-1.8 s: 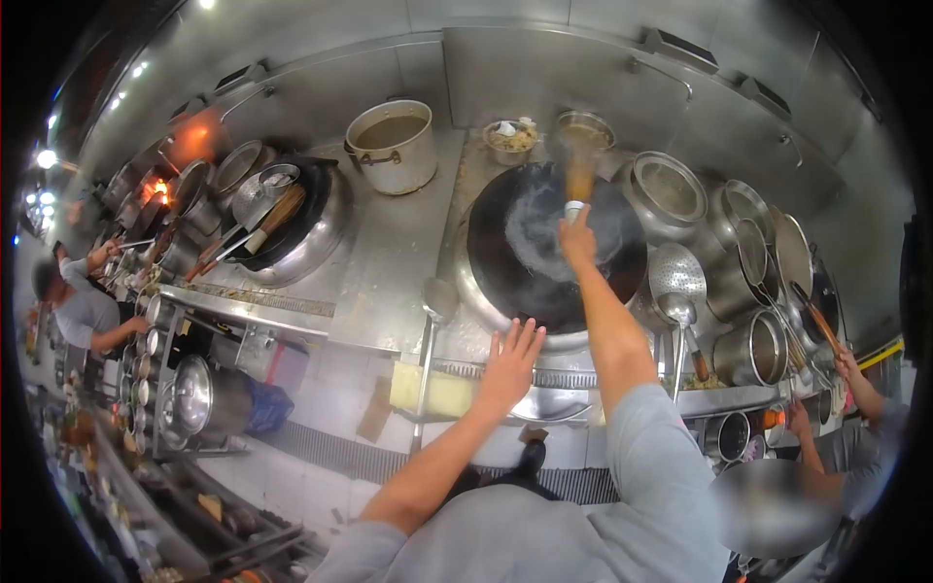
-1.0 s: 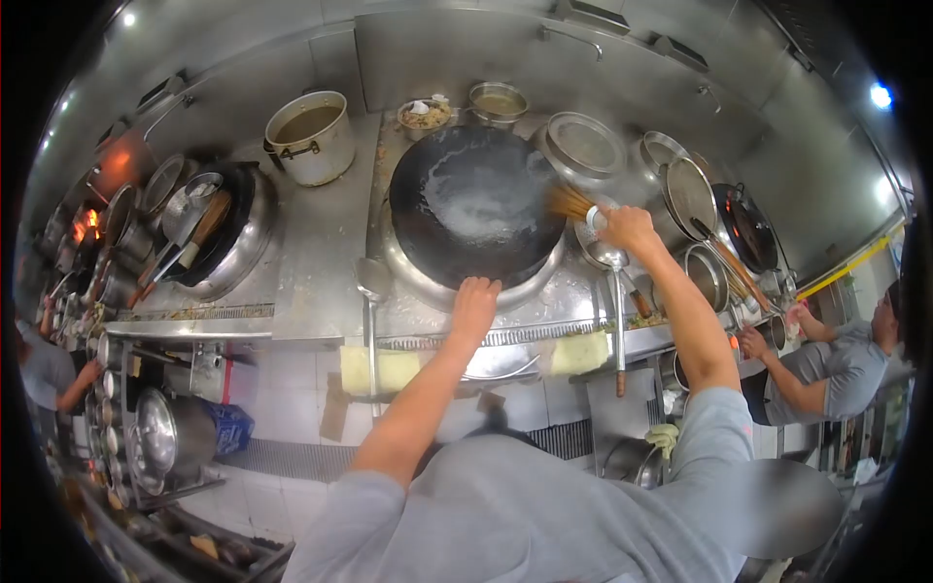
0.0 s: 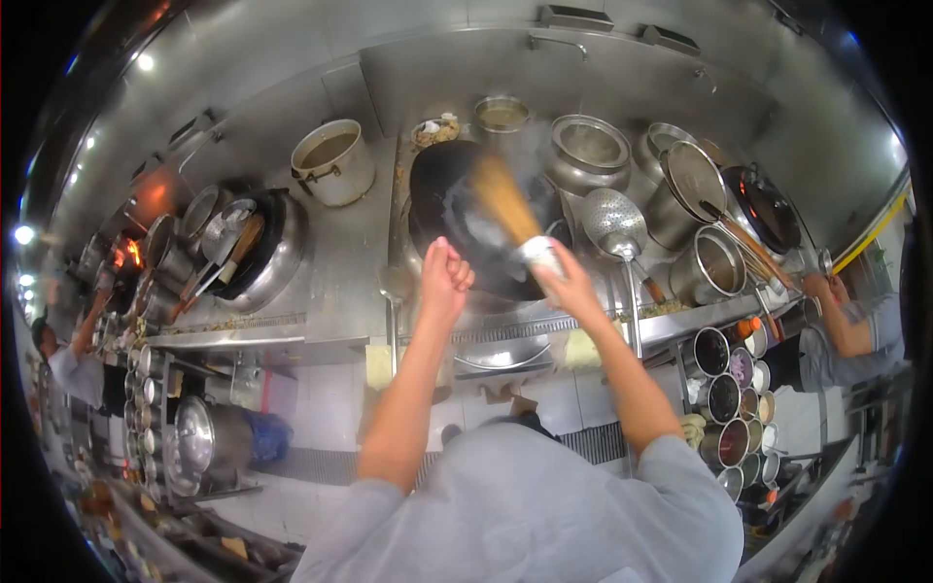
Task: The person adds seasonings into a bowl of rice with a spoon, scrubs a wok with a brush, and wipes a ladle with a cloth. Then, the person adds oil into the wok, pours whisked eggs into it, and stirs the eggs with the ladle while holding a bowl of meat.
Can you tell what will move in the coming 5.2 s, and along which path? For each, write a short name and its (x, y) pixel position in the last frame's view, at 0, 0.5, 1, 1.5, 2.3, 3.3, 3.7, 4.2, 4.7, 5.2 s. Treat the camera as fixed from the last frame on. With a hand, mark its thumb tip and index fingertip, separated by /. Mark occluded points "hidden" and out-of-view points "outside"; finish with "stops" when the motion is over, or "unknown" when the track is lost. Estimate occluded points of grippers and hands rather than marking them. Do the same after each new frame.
bamboo wok brush: (520, 226) (542, 208) (488, 294) (616, 270) (577, 153) (444, 211) (561, 211) (558, 173) (513, 163) (545, 177)
black wok: (481, 222) (520, 212) (500, 217) (478, 223) (486, 215) stops
left hand: (440, 237)/(452, 255) (517, 250)/(509, 273) (461, 243)/(460, 265) (412, 224)/(420, 242) (421, 337)/(411, 316) (493, 277)/(496, 271) (483, 284)/(486, 265) (481, 293)/(489, 266) (463, 297)/(469, 266) (452, 313)/(453, 287)
right hand: (540, 264)/(552, 233) (532, 223)/(533, 224) (520, 316)/(523, 296) (600, 303)/(618, 287) (593, 185)/(600, 164) (469, 221)/(482, 202) (566, 228)/(563, 200) (559, 210)/(568, 179) (514, 185)/(532, 161) (560, 209)/(567, 182)

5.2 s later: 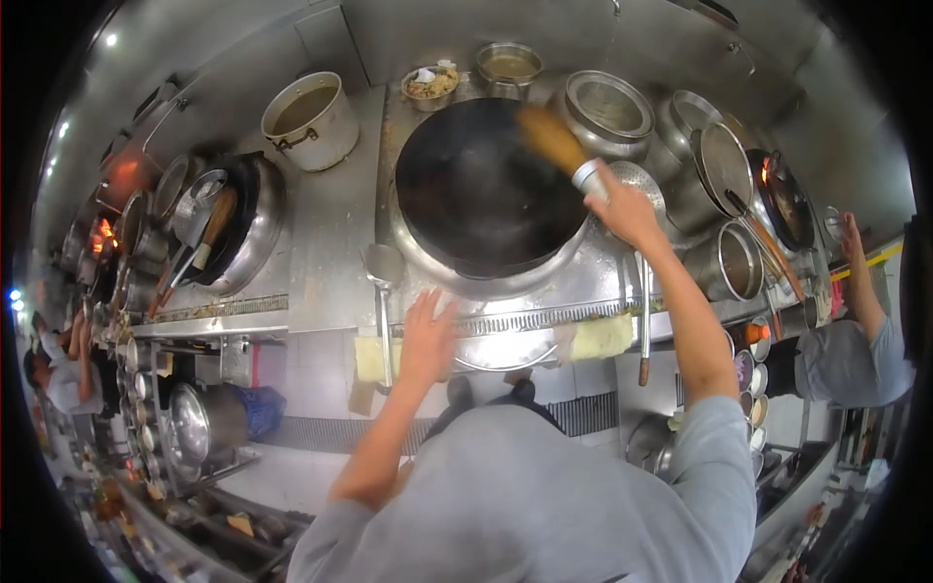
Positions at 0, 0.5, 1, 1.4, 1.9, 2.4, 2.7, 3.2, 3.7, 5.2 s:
bamboo wok brush: (569, 156) (473, 229) (504, 138) (670, 181) (613, 301) stops
long steel ladle: (646, 289) (646, 289) (646, 289) (646, 289) (646, 283) (687, 212) (662, 236) (636, 220) (600, 207) (622, 285)
yellow-green cloth: (684, 426) (684, 426) (684, 426) (684, 426) (684, 426) (684, 426) (684, 426) (684, 426) (684, 423) (638, 252)
left hand: (453, 327)/(455, 297) (430, 338)/(432, 318) (448, 354)/(455, 338) (399, 360)/(402, 344) (463, 341)/(472, 327) (477, 309)/(482, 295) (581, 378)/(584, 357) (576, 359)/(563, 347) (551, 368)/(534, 359) (521, 385)/(505, 385)
right hand: (587, 204)/(598, 169) (521, 235)/(530, 201) (482, 171)/(506, 155) (669, 228)/(683, 215) (645, 338)/(647, 337) (663, 272)/(662, 269) (621, 310)/(621, 309) (678, 388)/(680, 384) (696, 422)/(703, 427) (668, 257)/(642, 252)

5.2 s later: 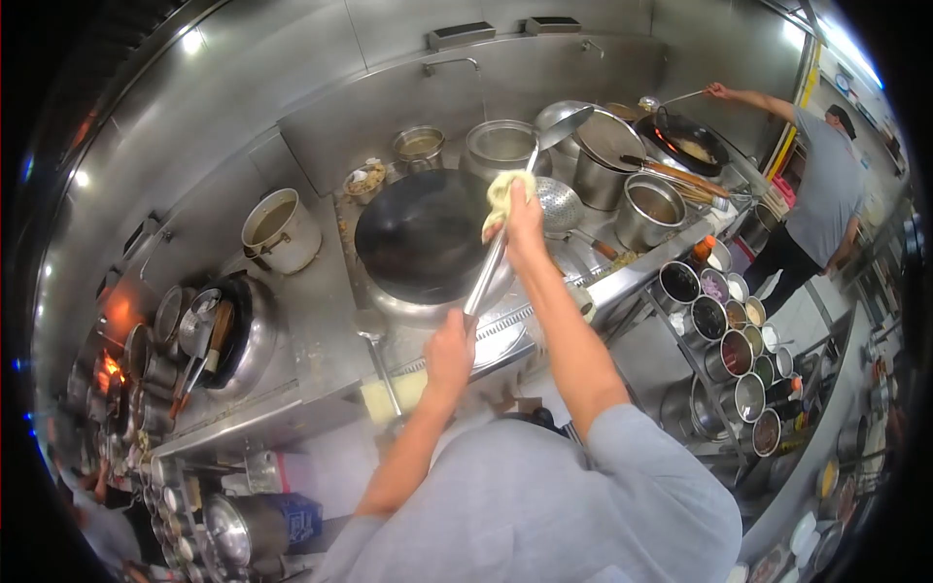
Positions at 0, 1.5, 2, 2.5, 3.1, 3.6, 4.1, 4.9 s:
long steel ladle: (510, 222) (471, 229) (481, 235) (501, 248) (545, 246) (531, 209) (507, 230) (476, 220)
yellow-green cloth: (506, 194) (703, 352) stops
white cloth: (680, 316) (680, 316) (678, 314) (678, 313) (635, 280) (528, 267) (498, 214) (461, 299)
left hand: (473, 320)/(461, 323) (470, 341)/(455, 334) (490, 342)/(478, 340) (492, 344)/(481, 343) (529, 333)/(511, 331) (520, 311)/(504, 313) (473, 303)/(464, 306) (470, 322)/(459, 304)
right hand: (515, 179)/(503, 189) (703, 349)/(706, 349) (678, 320)/(681, 332) (676, 317)/(682, 324) (641, 289)/(637, 276) (532, 236)/(523, 229) (500, 198)/(500, 202) (457, 274)/(468, 274)

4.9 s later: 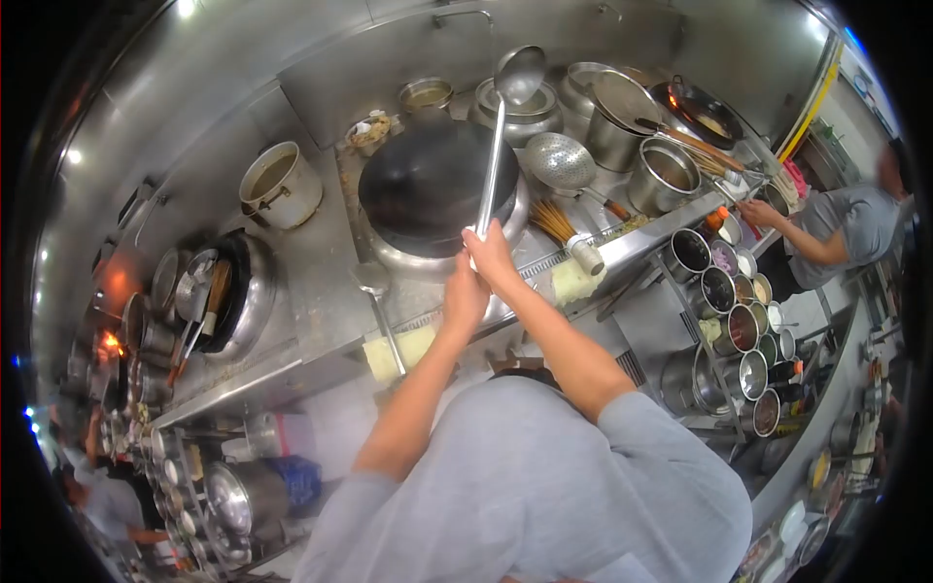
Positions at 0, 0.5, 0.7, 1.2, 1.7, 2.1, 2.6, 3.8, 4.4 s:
long steel ladle: (494, 168) (446, 200) (425, 201) (493, 260) (565, 259) (587, 260) (611, 270) (624, 257) (605, 239)
white cloth: (474, 251) (559, 303) (585, 319) (688, 295) (689, 289) stops
white cloth: hidden hidden hidden hidden hidden hidden hidden (689, 177) (658, 213)
left hand: (483, 275)/(471, 256) (477, 238)/(474, 235) (450, 248)/(449, 246) (500, 310)/(496, 308) (573, 314)/(562, 303) (587, 304)/(580, 299) (608, 310)/(603, 305) (610, 296)/(608, 288) (584, 276)/(579, 256)
right hand: (471, 224)/(482, 225) (493, 298)/(498, 282) (594, 300)/(584, 303) (685, 296)/(693, 300) (691, 288)/(691, 297) (711, 339)/(715, 345) (737, 400)/(739, 408) (683, 186)/(683, 181) (675, 205)/(676, 188)

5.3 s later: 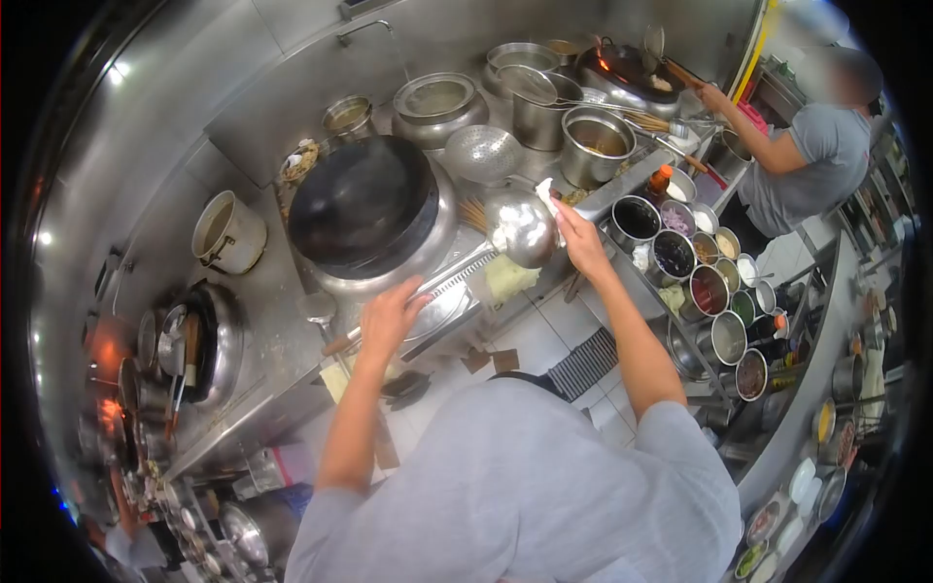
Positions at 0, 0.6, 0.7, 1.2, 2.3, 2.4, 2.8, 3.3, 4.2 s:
long steel ladle: (445, 277) (453, 296) (456, 295) (469, 291) (447, 290) (450, 289) (483, 290) (528, 271) (481, 272)
white cloth: (547, 194) (505, 243) (530, 219) (577, 240) (583, 257) (582, 258) (588, 204) (615, 210) (725, 372)
left hand: (430, 295)/(418, 277) (435, 310)/(431, 290) (437, 313)/(431, 292) (460, 317)/(450, 305) (435, 307)/(445, 316) (436, 305)/(454, 317) (473, 298)/(491, 316) (529, 291)/(530, 306) (511, 294)/(510, 307)
right hand: (555, 217)/(546, 196) (525, 242)/(509, 237) (546, 227)/(534, 223) (578, 241)/(570, 227) (597, 257)/(591, 248) (596, 249)/(591, 242) (575, 207)/(583, 196) (588, 221)/(589, 213) (712, 381)/(719, 383)

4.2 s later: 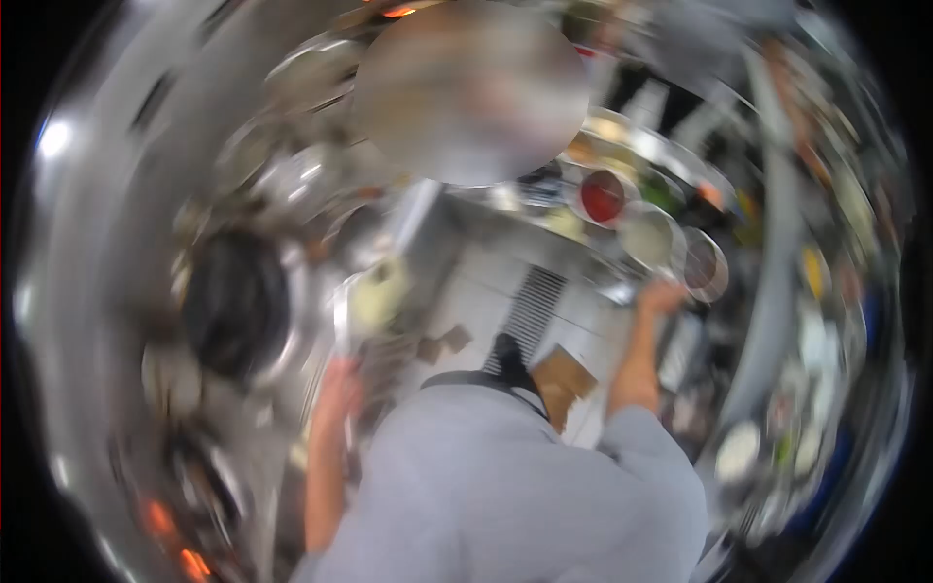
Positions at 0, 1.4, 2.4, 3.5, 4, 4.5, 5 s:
black wok: (236, 303) (229, 297) (221, 290) stops
long steel ladle: (341, 316) (314, 307) stops
left hand: (344, 354)/(357, 360) (249, 364)/(249, 363) (285, 363)/(271, 352) (481, 424)/(481, 411) (471, 422)/(473, 414) outside outside
right hand: (657, 284)/(667, 282) (360, 336)/(334, 320) (528, 413)/(532, 393) (624, 462)/(632, 452) (612, 449)/(615, 439) (587, 438)/(588, 430) (584, 376)/(583, 367)

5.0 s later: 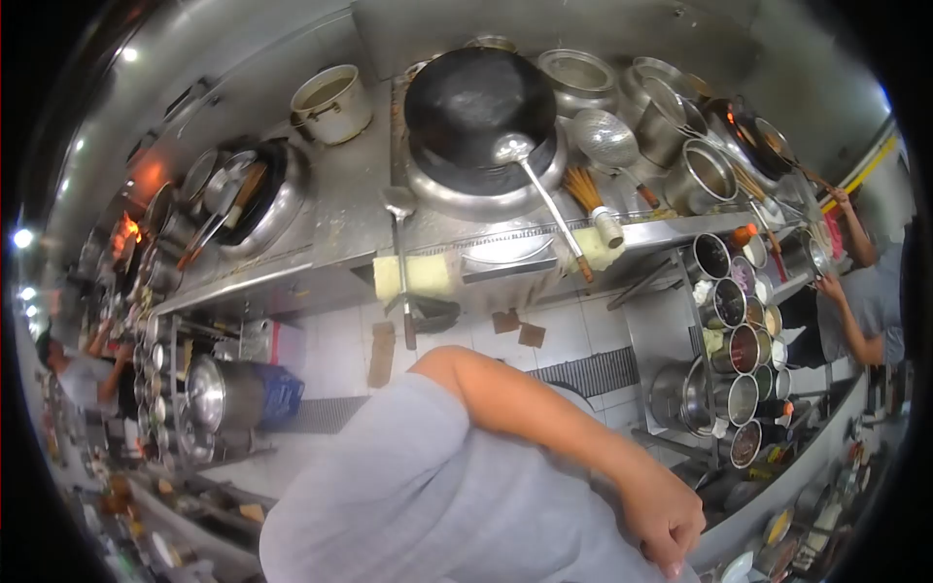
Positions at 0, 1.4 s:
left hand: (660, 573)/(655, 566) (407, 294)/(402, 283)
right hand: (617, 445)/(620, 439) (598, 473)/(604, 468)

